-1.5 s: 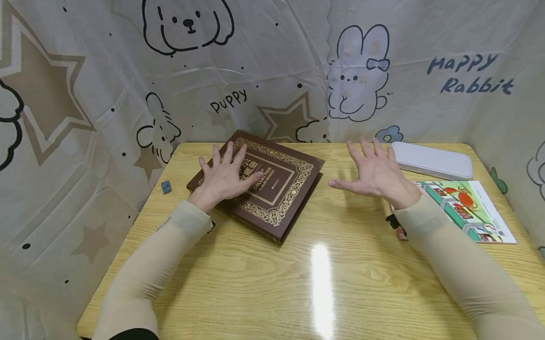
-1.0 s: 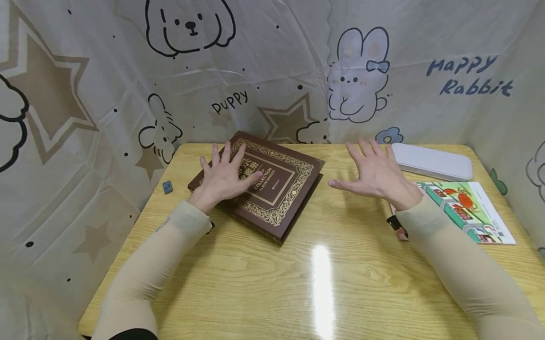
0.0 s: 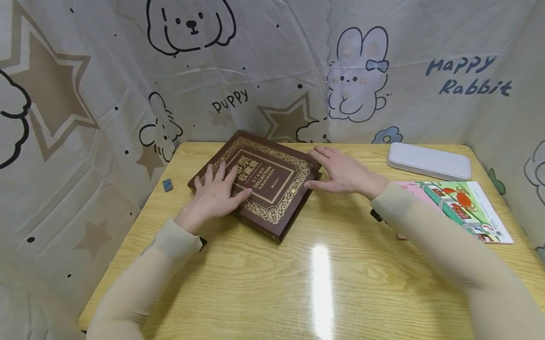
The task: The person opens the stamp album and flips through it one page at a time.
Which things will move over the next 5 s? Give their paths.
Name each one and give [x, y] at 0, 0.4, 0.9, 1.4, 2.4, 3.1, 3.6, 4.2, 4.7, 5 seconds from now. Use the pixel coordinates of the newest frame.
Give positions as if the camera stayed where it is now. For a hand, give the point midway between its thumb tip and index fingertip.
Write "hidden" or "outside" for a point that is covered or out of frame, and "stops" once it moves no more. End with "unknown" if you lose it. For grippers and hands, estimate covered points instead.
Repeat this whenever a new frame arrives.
brown stamp album: [257, 184] [254, 183] [254, 186] [256, 190] [268, 197] [278, 203] [285, 202] [294, 199] stops
left hand: [244, 176] [248, 189] [252, 190] unknown
right hand: [307, 167] [297, 172] [293, 178] [294, 184] [303, 199] [311, 224] [315, 236] [326, 223] [337, 187] [336, 181]

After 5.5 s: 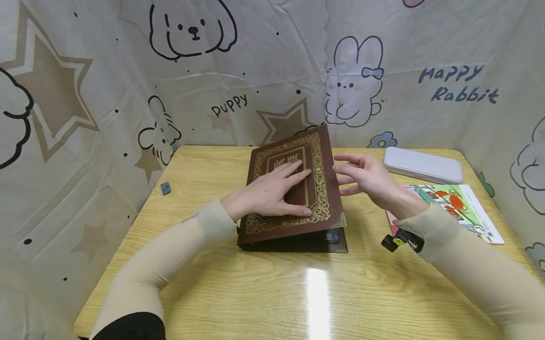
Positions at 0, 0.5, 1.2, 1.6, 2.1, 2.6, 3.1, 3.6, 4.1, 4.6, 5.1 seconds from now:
brown stamp album: [294, 195] [291, 195] [288, 198] [287, 200] [282, 201] [271, 200] [266, 202] [271, 203] stops
left hand: [309, 189] [319, 162] [315, 156] [303, 149] [274, 138] [229, 132] [193, 142] [181, 168] [187, 192] [198, 199] [213, 213]
right hand: [330, 162] [320, 146] [313, 152] [310, 175] [305, 210] [308, 221] [322, 223] [338, 225] stops

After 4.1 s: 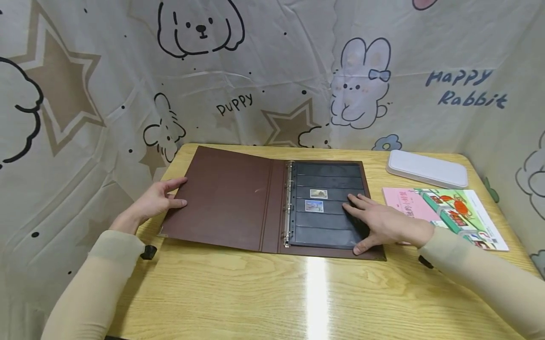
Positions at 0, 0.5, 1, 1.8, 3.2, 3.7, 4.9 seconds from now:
left hand: [191, 190] [201, 197] [216, 211] [235, 215] unknown
right hand: [343, 227] [343, 227] [343, 227] [342, 214] [341, 175] [339, 172] [352, 164]

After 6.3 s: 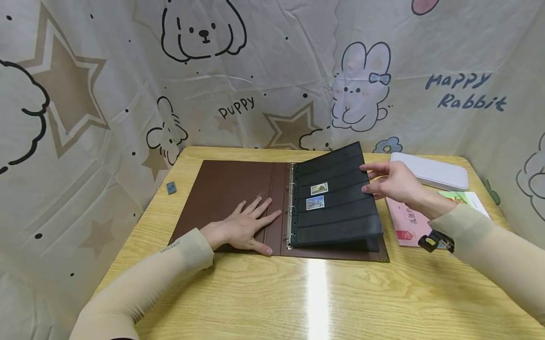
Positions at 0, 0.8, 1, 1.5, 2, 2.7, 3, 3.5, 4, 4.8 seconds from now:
right hand: [357, 178] [343, 153] [336, 149] [321, 143] [311, 141] [298, 149] [298, 156] [322, 177] [341, 209] [342, 214]

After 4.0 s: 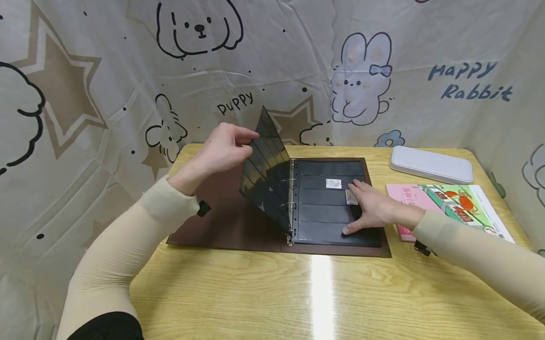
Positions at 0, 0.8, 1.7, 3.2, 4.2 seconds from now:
left hand: [254, 142] [228, 161] [226, 193] [279, 222] unknown

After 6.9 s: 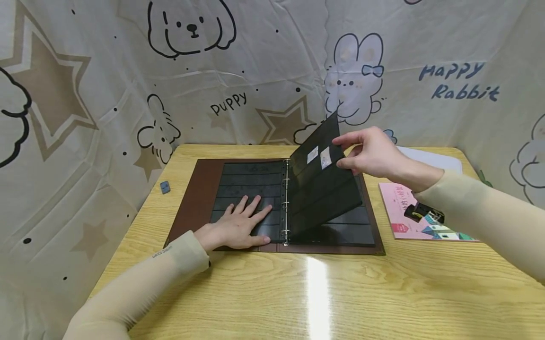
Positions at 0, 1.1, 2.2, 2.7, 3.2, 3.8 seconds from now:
right hand: [333, 155] [295, 146] [322, 168] [333, 197] unknown

